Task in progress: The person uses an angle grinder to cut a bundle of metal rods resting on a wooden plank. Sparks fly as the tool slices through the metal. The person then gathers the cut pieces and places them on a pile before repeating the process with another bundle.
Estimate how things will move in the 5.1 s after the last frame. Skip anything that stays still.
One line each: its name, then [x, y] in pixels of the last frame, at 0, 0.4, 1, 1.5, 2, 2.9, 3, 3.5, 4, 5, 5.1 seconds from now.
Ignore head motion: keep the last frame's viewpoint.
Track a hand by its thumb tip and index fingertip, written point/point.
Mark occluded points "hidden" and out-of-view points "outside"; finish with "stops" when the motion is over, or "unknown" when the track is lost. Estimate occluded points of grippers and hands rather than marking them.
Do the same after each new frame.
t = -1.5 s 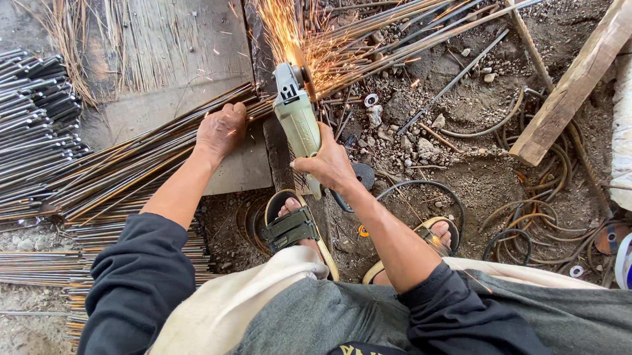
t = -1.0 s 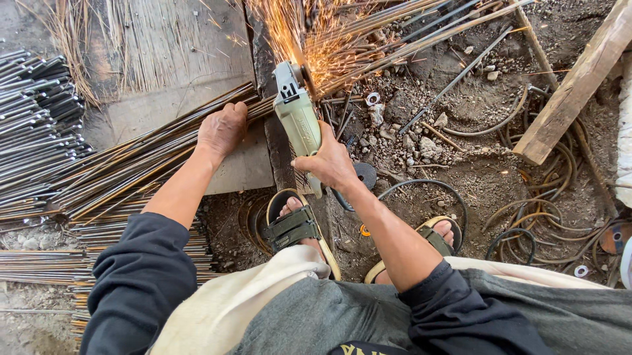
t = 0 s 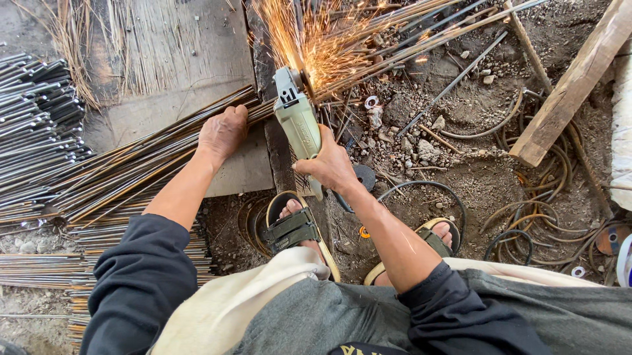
pale green angle grinder: [296, 120] [297, 120] [297, 120] [298, 120] [303, 135] [353, 95] [349, 93] [354, 90] [367, 98] [477, 89] [479, 85]
bundle of short rusty metal rods: [178, 146] [177, 146] [178, 145] [178, 145] [182, 147] [156, 160] [153, 158] [147, 150] stops
left hand: [238, 121]/[238, 120] [238, 122]/[237, 120] [238, 121]/[237, 120] [238, 122]/[238, 120] [241, 122]/[241, 122] [213, 136]/[201, 133] [225, 137]/[196, 119] [340, 186]/[329, 166] [347, 174]/[341, 173] [320, 90]/[310, 89] [328, 50]/[323, 64]
right hand: [298, 167]/[314, 128] [299, 167]/[315, 128] [296, 167]/[314, 127] [295, 167]/[313, 129] [295, 181]/[318, 143] [327, 137]/[359, 105] [324, 138]/[355, 104] [325, 129]/[356, 102] [332, 128]/[371, 103] [436, 115]/[489, 91] [438, 113]/[493, 88]

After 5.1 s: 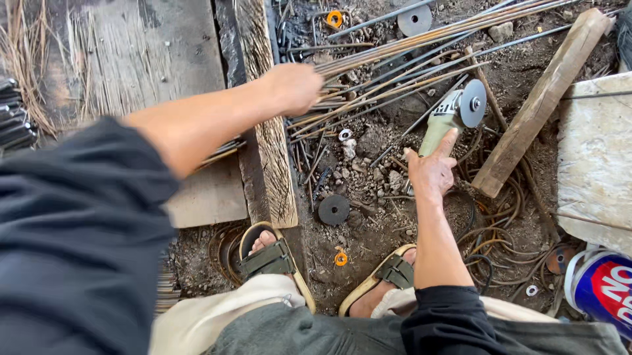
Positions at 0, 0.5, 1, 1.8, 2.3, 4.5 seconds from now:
pale green angle grinder: [444, 126] [444, 124] [445, 123] [446, 126] [440, 130] [434, 138]
bundle of long rusty metal rods: [425, 38] [407, 41] [404, 38] [393, 67] [341, 115] [263, 151]
left hand: [304, 90]/[299, 103] [365, 61]/[348, 63] [368, 56]/[361, 56] [233, 139]/[216, 142] [165, 205]/[146, 210] [204, 160]/[218, 170]
right hand: [408, 149]/[457, 130] [407, 147]/[456, 129] [408, 146]/[458, 128] [409, 154]/[459, 131] [405, 153]/[457, 131] [303, 129]/[300, 110]

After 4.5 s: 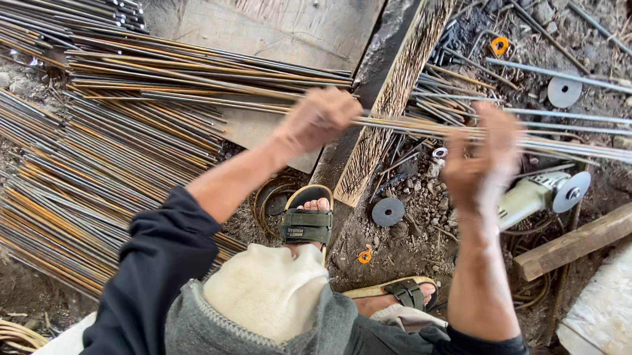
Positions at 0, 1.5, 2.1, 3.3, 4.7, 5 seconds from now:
pale green angle grinder: [528, 199] [528, 199] [528, 199] [525, 209] [464, 150] [446, 149]
bundle of long rusty metal rods: [405, 126] [367, 120] [374, 124] [417, 130] stops
left hand: [335, 100]/[340, 116] [319, 113]/[326, 116] [335, 128]/[320, 122] [271, 116]/[254, 104] [393, 201]/[389, 213] [391, 200]/[386, 212]
right hand: [462, 129]/[483, 112] [373, 120]/[375, 114] [375, 128]/[380, 120] [482, 210]/[524, 224] [417, 168]/[463, 157] [403, 173]/[449, 154]

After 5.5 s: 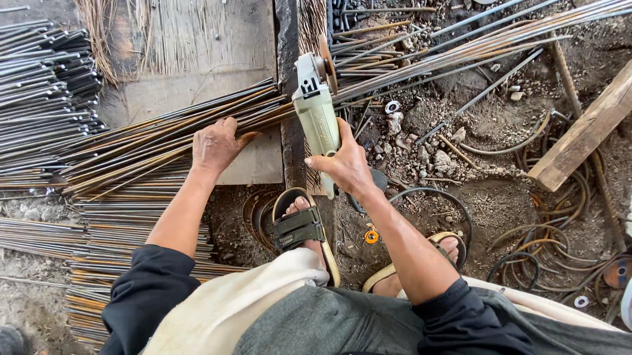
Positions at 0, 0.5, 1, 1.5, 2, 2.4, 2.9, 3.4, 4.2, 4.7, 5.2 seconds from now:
pale green angle grinder: [316, 113] [316, 116] [316, 119] [319, 132] [316, 122] [318, 127] [316, 120] [319, 125] [318, 125] [320, 131] [316, 124]
right hand: [305, 162]/[334, 118] [304, 163]/[332, 120] [305, 163]/[333, 121] [309, 177]/[339, 133] [305, 168]/[334, 126] [308, 172]/[337, 131] [304, 164]/[333, 125] [307, 170]/[335, 129] [307, 170]/[334, 129] [309, 175]/[335, 134] [306, 167]/[332, 126]

